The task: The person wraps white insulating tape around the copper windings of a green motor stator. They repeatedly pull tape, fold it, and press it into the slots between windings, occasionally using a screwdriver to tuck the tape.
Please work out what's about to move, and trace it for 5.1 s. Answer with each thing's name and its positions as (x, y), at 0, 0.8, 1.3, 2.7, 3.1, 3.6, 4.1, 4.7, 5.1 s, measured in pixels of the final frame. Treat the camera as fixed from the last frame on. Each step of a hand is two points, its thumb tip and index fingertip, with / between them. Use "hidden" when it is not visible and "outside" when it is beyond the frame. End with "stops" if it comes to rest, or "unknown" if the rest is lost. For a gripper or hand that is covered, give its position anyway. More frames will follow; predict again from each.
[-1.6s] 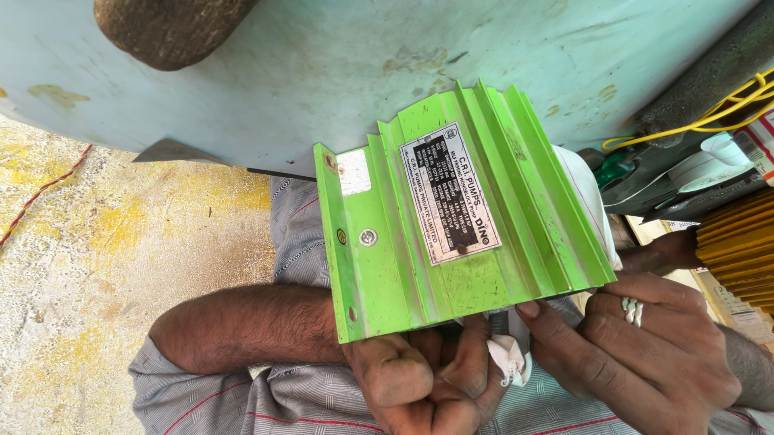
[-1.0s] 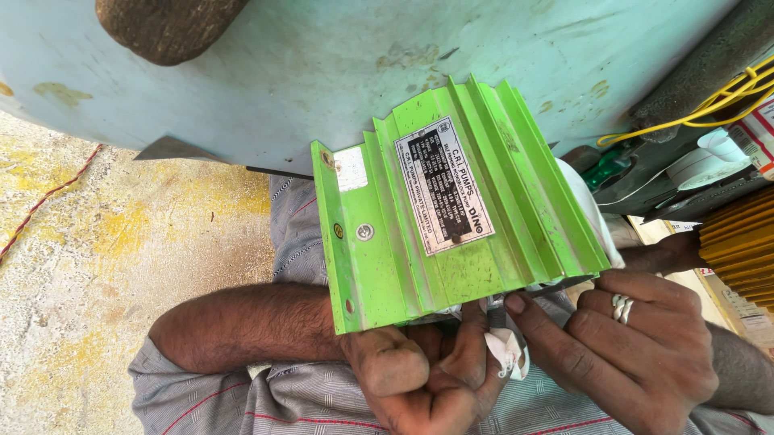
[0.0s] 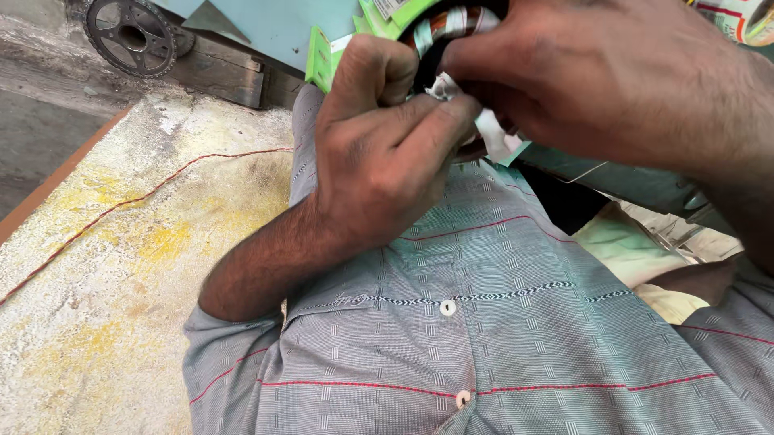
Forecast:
green motor stator: (423, 48) (433, 67) (441, 65) (498, 95) (480, 123) (449, 101) (465, 116) (475, 119) (483, 105)
white insulating tape strip: (478, 115) (480, 128) (482, 123) (546, 128) (540, 140) (503, 120) (509, 138) (507, 287) (487, 140)
left hand: (455, 126)/(467, 95) (446, 135)/(458, 118) (449, 121)/(466, 103) (482, 133)/(486, 124) (489, 152)/(482, 131) (461, 128)/(452, 103) (464, 141)/(476, 130) (477, 139)/(471, 131) (483, 134)/(472, 120)
right hand: (498, 107)/(480, 85) (480, 110)/(464, 86) (475, 102)/(466, 79) (493, 178)/(518, 160) (518, 312)/(526, 314) (550, 365)/(607, 276) (482, 260)/(467, 241) (550, 263)/(578, 240) (476, 168)/(557, 123)

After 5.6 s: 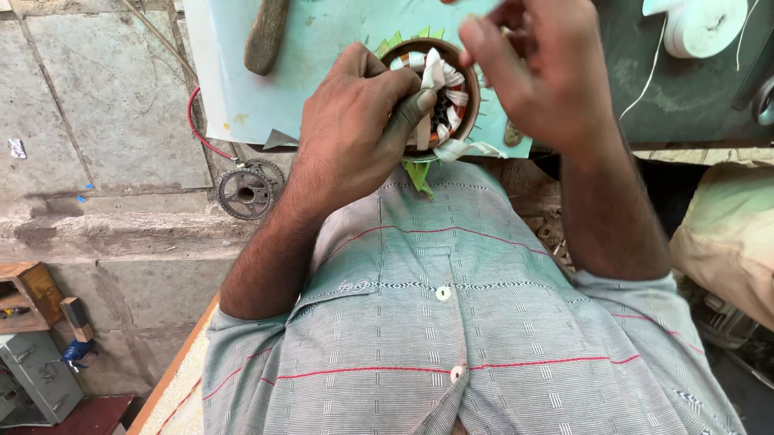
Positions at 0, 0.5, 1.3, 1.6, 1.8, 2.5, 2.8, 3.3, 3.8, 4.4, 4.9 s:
white insulating tape strip: (433, 75) (438, 89) (432, 71) (433, 80) (434, 74) (439, 86) (446, 89) (445, 97) (434, 74) (438, 119) (414, 72)
left hand: (432, 98)/(418, 98) (430, 100)/(412, 103) (433, 93)/(417, 87) (419, 88)/(420, 66) (436, 99)/(407, 97) (432, 86)/(413, 94) (431, 96)/(409, 100) (429, 100)/(410, 108) (434, 85)/(421, 93) (398, 138)/(412, 123) (405, 142)/(414, 107)
right hand: (464, 32)/(468, 12) (448, 53)/(455, 72) (425, 134)/(441, 108) (427, 136)/(438, 120) (424, 138)/(432, 121) (457, 92)/(459, 77) (453, 68)/(452, 65) (463, 78)/(454, 66) (421, 136)/(436, 113) (430, 166)/(448, 144) (421, 107)/(426, 89)

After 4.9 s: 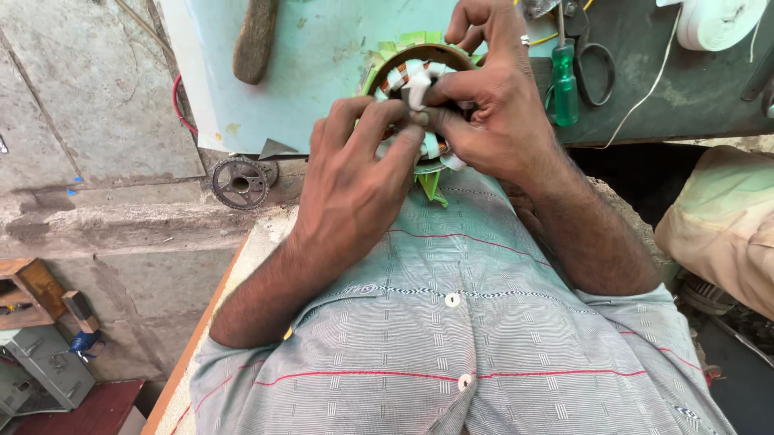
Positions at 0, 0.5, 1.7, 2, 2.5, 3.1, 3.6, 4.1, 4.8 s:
green motor stator: (423, 99) (416, 98) (395, 96) stops
white insulating tape strip: (418, 89) (415, 80) (468, 273) (539, 257) (505, 307) (411, 183) (416, 206) (418, 228) (456, 160)
left hand: (410, 161)/(419, 127) (423, 149)/(424, 119) (399, 102)/(394, 79) (405, 159)/(407, 142) (452, 216)/(453, 164) (408, 257)/(417, 245) (429, 316)/(418, 296) (415, 180)/(424, 154) (398, 153)/(386, 134)
right hand: (424, 122)/(429, 104) (423, 106)/(434, 107) (530, 410)/(563, 364) (648, 382)/(642, 384) (571, 426)/(523, 420) (515, 254)/(512, 223) (435, 195)/(415, 191) (431, 226)/(430, 201) (435, 127)/(419, 128)

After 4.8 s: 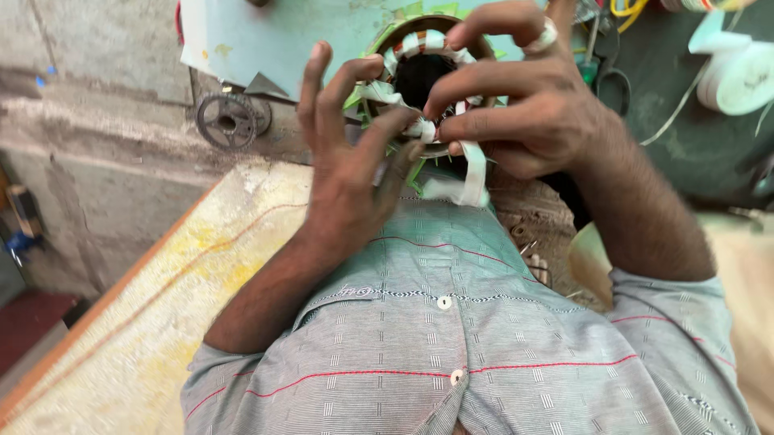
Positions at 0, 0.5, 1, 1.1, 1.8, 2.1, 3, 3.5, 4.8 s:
green motor stator: (423, 87) (462, 95) (459, 89) (463, 91) (475, 90) (483, 93) (445, 132) (478, 133) (488, 138)
white insulating tape strip: (472, 172) (495, 180) (495, 172) (496, 174) (526, 176) (535, 180) (428, 227) (432, 230) (424, 187)
left hand: (412, 148)/(406, 126) (457, 168)/(444, 154) (450, 159)/(447, 143) (438, 150)/(443, 135) (470, 169)/(391, 47) (483, 171)/(411, 77) (416, 145)/(419, 134) (457, 137)/(459, 112) (477, 141)/(476, 117)
right hand: (458, 131)/(443, 130) (468, 174)/(471, 167) (475, 164)/(472, 162) (482, 165)/(472, 163) (503, 177)/(493, 166) (514, 192)/(501, 175) (427, 243)/(427, 226) (430, 241)/(431, 234) (408, 186)/(419, 152)

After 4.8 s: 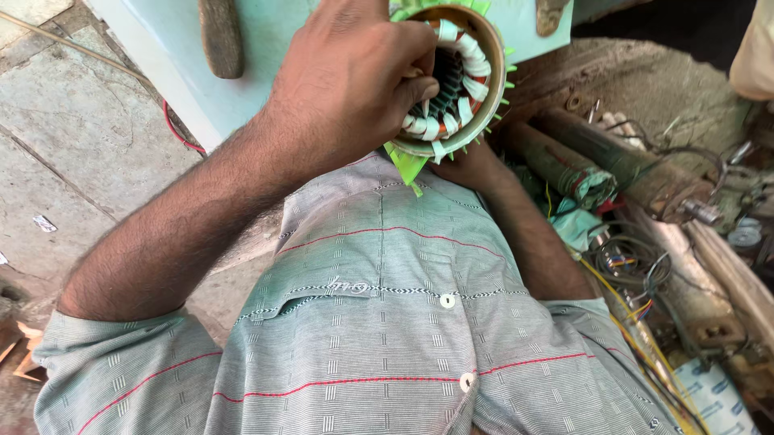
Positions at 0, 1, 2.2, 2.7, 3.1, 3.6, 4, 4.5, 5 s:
green motor stator: (445, 82) (409, 98) (434, 92) (435, 88) (430, 89) (432, 91) (428, 91) (430, 58) (393, 70)
white insulating tape strip: (438, 152) (420, 171) (449, 91) (428, 100) (424, 111) (437, 118) (430, 110) (446, 100) (425, 174)
left hand: (436, 90)/(420, 68) (419, 90)/(428, 0) (448, 116)/(409, 67) (415, 113)/(405, 100) (395, 122)/(398, 104) (416, 98)/(440, 2) (402, 99)/(444, 18) (410, 131)/(410, 85) (409, 158)/(411, 146)
right hand: (422, 160)/(415, 122) (417, 125)/(418, 90) (438, 100)/(445, 77) (430, 112)/(446, 78) (431, 115)/(425, 81) (435, 110)/(422, 82) (427, 96)/(426, 86) (445, 104)/(443, 85) (406, 168)/(411, 162)

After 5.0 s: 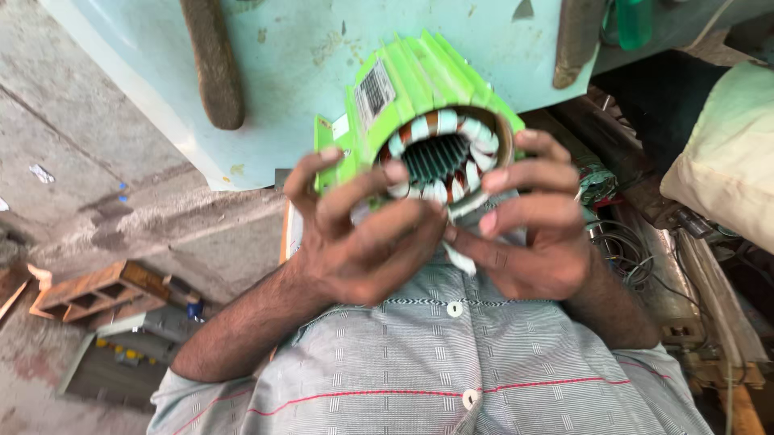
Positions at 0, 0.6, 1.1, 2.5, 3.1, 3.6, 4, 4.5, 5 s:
green motor stator: (426, 127) (400, 98) (404, 119) (483, 210) (486, 147) (529, 58) (550, 73) (493, 179) (493, 179)
white insulating tape strip: (457, 254) (438, 264) (446, 249) (474, 279) (529, 209) (605, 171) (600, 181) (515, 231) (506, 191)
green-handled screwdriver: (634, 22) (634, 22) (634, 22) (634, 22) (634, 22) (634, 22) (634, 22) (707, 25) outside
left hand: (439, 225)/(443, 220) (409, 226)/(425, 212) (422, 229)/(422, 224) (469, 240)/(483, 240) (488, 173)/(377, 128) (553, 150)/(381, 85) (542, 153)/(398, 68) (506, 234)/(513, 216) (478, 235)/(498, 213)
right hand: (436, 240)/(444, 247) (425, 239)/(464, 262) (482, 260)/(508, 224) (481, 241)/(478, 218) (508, 207)/(502, 186) (578, 166)/(575, 164) (574, 164)/(579, 170) (630, 59)/(663, 19) outside

